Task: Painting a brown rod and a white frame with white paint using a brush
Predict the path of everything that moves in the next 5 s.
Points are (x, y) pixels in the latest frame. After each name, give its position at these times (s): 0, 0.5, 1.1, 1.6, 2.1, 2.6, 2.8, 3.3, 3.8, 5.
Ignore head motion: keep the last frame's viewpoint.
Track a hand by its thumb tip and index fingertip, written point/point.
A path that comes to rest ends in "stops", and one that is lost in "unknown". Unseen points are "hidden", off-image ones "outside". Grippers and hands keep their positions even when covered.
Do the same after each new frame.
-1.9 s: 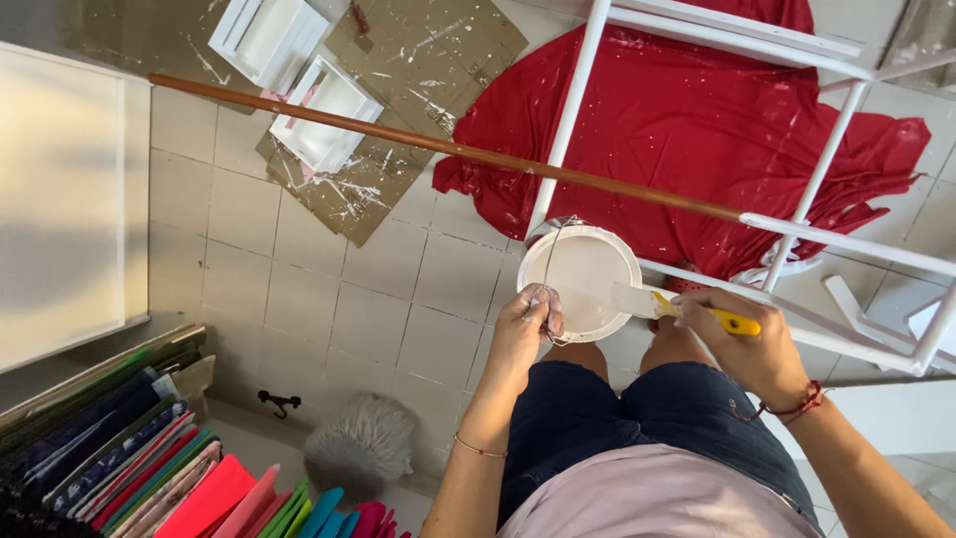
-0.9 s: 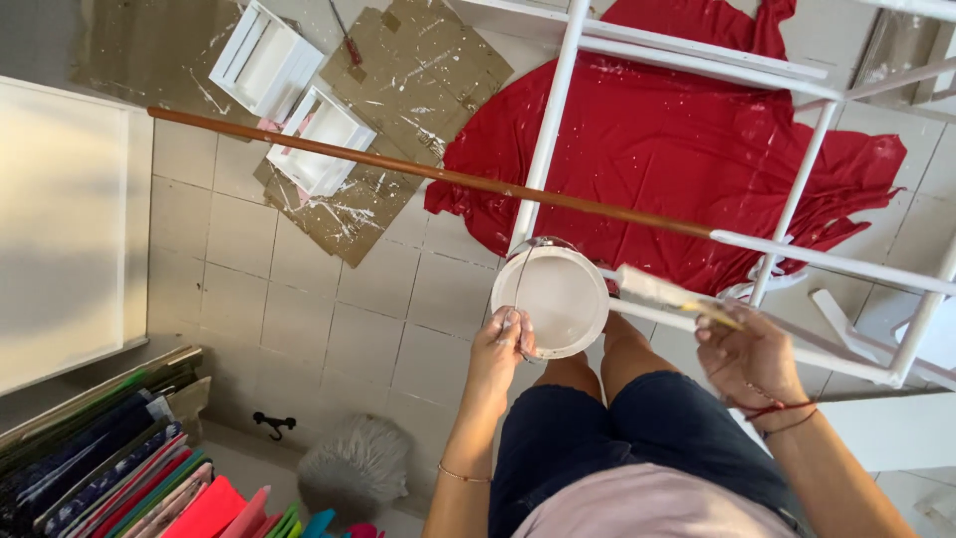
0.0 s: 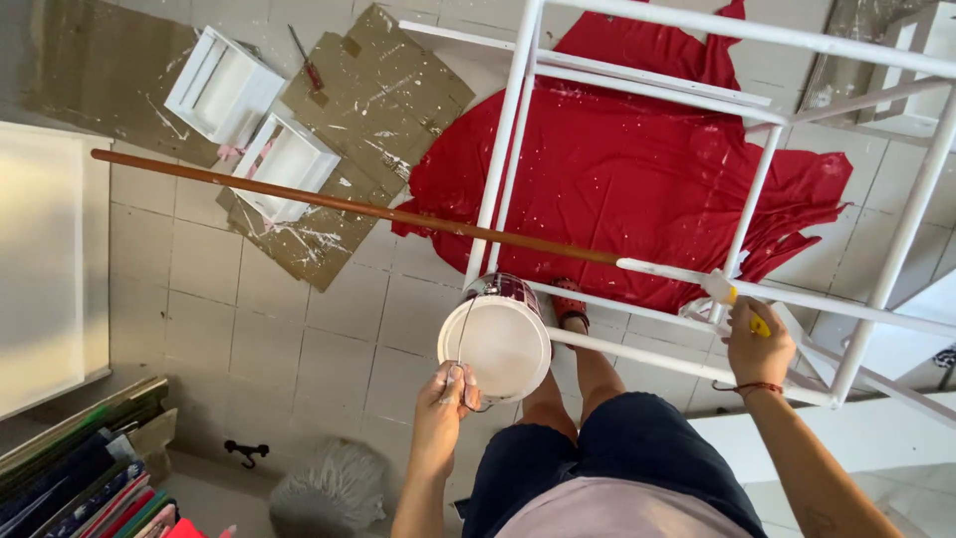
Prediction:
paint can with wire handle: (494, 338) (494, 336) (495, 334) (499, 333) (499, 335) (499, 336) (500, 335) (496, 340) (476, 341) (470, 331)
yellow-handled paintbrush: (738, 305) (592, 262) (605, 268) (825, 317) (644, 280) (834, 317) (665, 291) (825, 318) (583, 259) (542, 250)
left hand: (457, 366)/(470, 390) (450, 366)/(463, 387) (444, 366)/(459, 383) (444, 365)/(460, 384) (445, 364)/(460, 384) (441, 366)/(455, 387) (441, 365)/(456, 385) (436, 361)/(452, 384) (434, 361)/(434, 383) (425, 353)/(432, 376)
right hand: (738, 306)/(730, 307) (604, 266)/(601, 261) (614, 279)/(612, 271) (821, 319)/(818, 316) (657, 288)/(649, 281) (831, 316)/(837, 325) (675, 297)/(672, 290) (826, 319)/(821, 317) (594, 265)/(596, 257) (550, 255)/(551, 252)

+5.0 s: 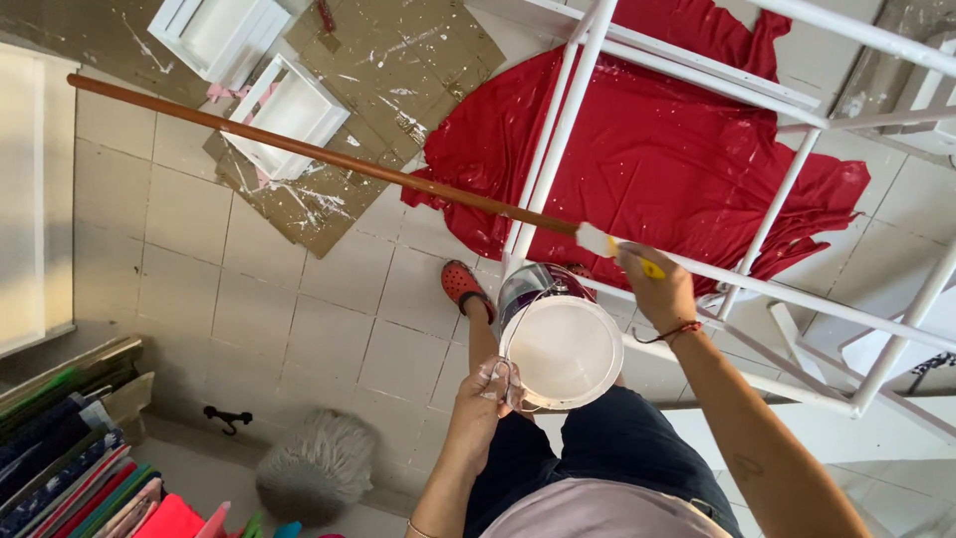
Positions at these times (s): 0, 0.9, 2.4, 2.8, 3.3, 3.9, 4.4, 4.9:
yellow-handled paintbrush: (620, 251) (638, 254) (726, 350) (600, 375) (588, 373) (654, 351) (674, 303) (471, 199)
left hand: (505, 360)/(514, 386) (504, 361)/(514, 386) (503, 362)/(510, 377) (496, 354)/(503, 375) (498, 355)/(495, 370) (496, 352)/(501, 372) (496, 352)/(499, 372) (500, 357)/(508, 372)
right hand: (631, 258)/(628, 253) (648, 261)/(645, 255) (757, 355)/(734, 352) (602, 378)/(597, 370) (589, 372)/(583, 367) (695, 325)/(683, 364) (725, 300)/(700, 309) (473, 200)/(472, 197)

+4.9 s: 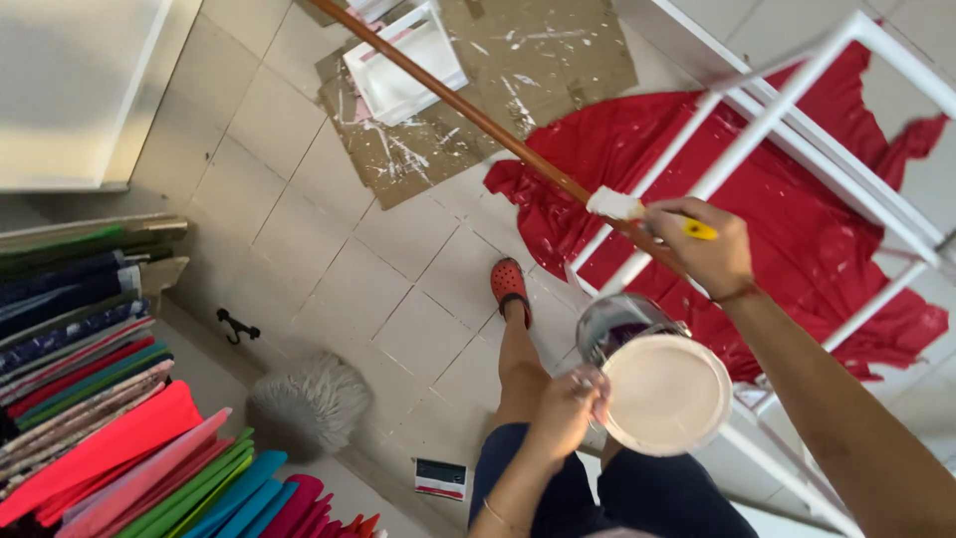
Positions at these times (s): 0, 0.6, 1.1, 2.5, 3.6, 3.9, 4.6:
paint can with wire handle: (654, 377) (632, 365) (623, 361) (628, 373) (631, 376) (643, 372) (644, 378)
yellow-handled paintbrush: (651, 215) (677, 245) (518, 141) (773, 337) (706, 278) (603, 190) (714, 300)
right hand: (655, 217)/(650, 214) (677, 243)/(673, 239) (523, 140)/(522, 141) (770, 334)/(774, 327) (694, 275)/(708, 275) (602, 193)/(606, 183) (705, 293)/(715, 290)

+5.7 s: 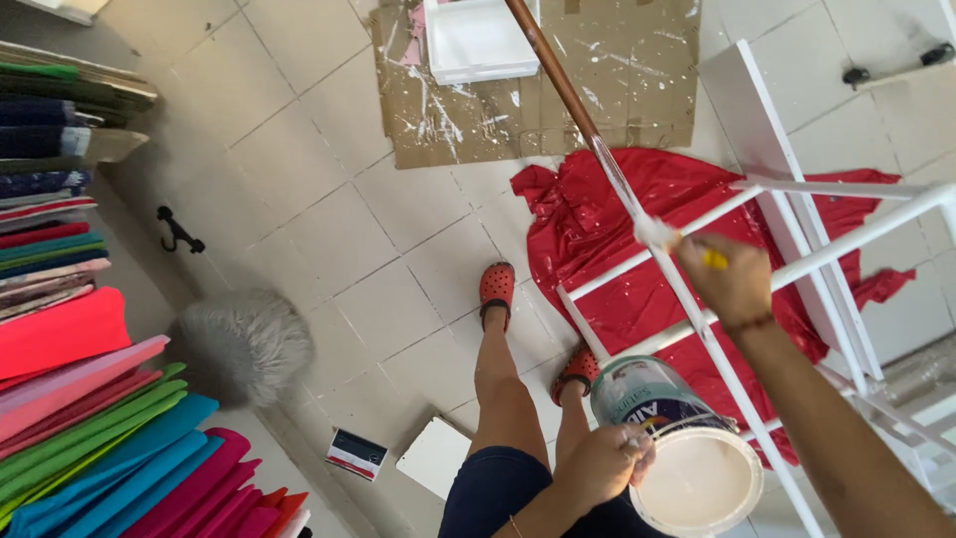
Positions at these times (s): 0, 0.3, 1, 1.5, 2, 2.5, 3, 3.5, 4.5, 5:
paint can with wire handle: (678, 447) (671, 444) (678, 440) (672, 433) (677, 436) (676, 439) (673, 444) (678, 455) (749, 516) (743, 499)
yellow-handled paintbrush: (681, 244) (674, 252) (684, 268) (625, 169) (630, 174) (642, 189) (736, 339) (762, 375) (809, 478) outside
left hand: (604, 456)/(637, 457) (647, 443)/(647, 460) (655, 443)/(656, 458) (648, 439)/(657, 455) (662, 438)/(659, 462) (658, 438)/(655, 450) (650, 434)/(642, 454) (643, 438)/(637, 456) (699, 495)/(695, 516) (692, 483)/(683, 509)
right hand: (680, 244)/(685, 240) (668, 241)/(673, 243) (681, 269)/(685, 265) (631, 157)/(619, 166) (628, 176)/(634, 172) (645, 200)/(644, 189) (727, 338)/(740, 329) (772, 382)/(766, 370) (829, 480)/(791, 474) outside

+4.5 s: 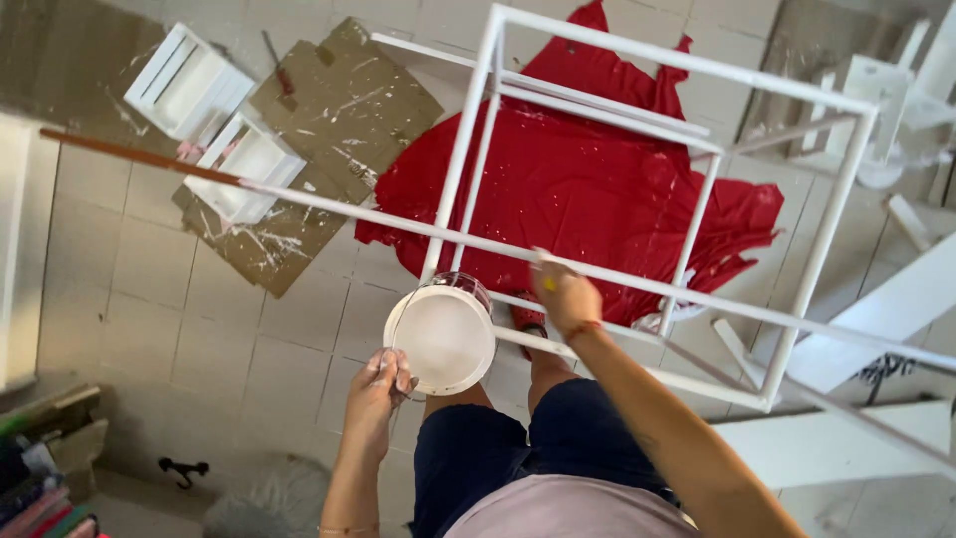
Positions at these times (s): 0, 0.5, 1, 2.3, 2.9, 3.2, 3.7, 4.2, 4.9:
paint can with wire handle: (441, 336) (443, 328) (414, 323) (307, 358) (159, 281) (179, 250) (238, 242) (249, 245) (249, 245)
yellow-handled paintbrush: (544, 271) (730, 309) (749, 310) (473, 325) (279, 290) (177, 246) (217, 238) stops
left hand: (393, 350)/(405, 366) (391, 347)/(402, 368) (358, 345)/(373, 357) (258, 392)/(274, 387) (134, 303)/(144, 294) (163, 272)/(162, 263) (219, 257)/(225, 253) (202, 240)/(204, 240) (205, 220)/(211, 222)
right hand: (542, 262)/(544, 278) (736, 318)/(737, 313) (755, 321)/(750, 314) (470, 314)/(479, 309) (280, 284)/(289, 292) (172, 240)/(184, 250) (218, 242)/(218, 236) (219, 243)/(224, 240) (221, 245)/(225, 241)

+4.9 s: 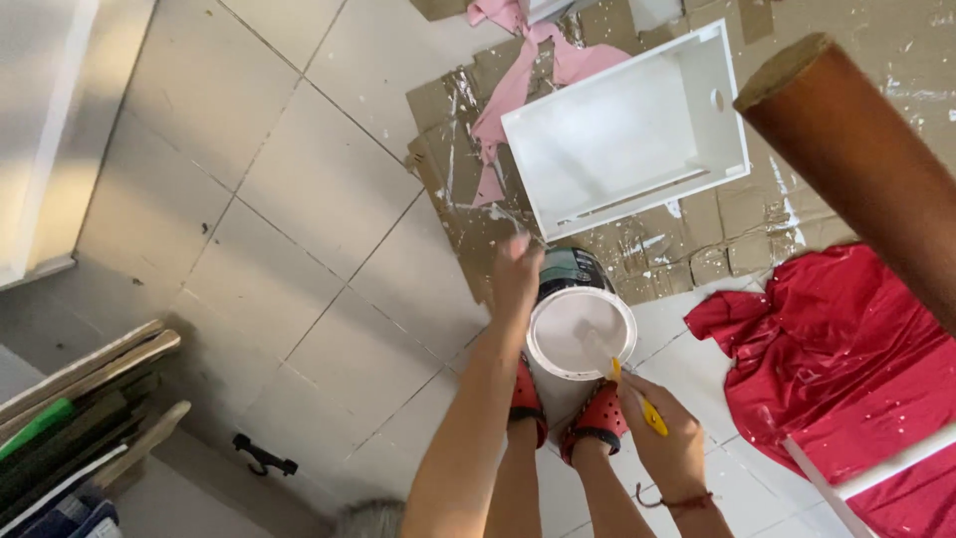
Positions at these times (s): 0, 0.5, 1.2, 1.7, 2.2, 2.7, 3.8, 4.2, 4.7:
yellow-handled paintbrush: (621, 377) (618, 369) (676, 418) (611, 368) (611, 368) (670, 404) outside outside outside
left hand: (540, 252)/(527, 239) (504, 414)/(501, 391) outside/(516, 511) (576, 537)/(568, 510) (568, 499)/(559, 475) outside/(567, 519) outside outside (628, 294)/(621, 9)
right hand: (624, 398)/(623, 380) (620, 385)/(620, 370) (714, 420)/(701, 448) (610, 383)/(615, 369) (609, 382)/(613, 367) (696, 410)/(677, 400) outside outside outside

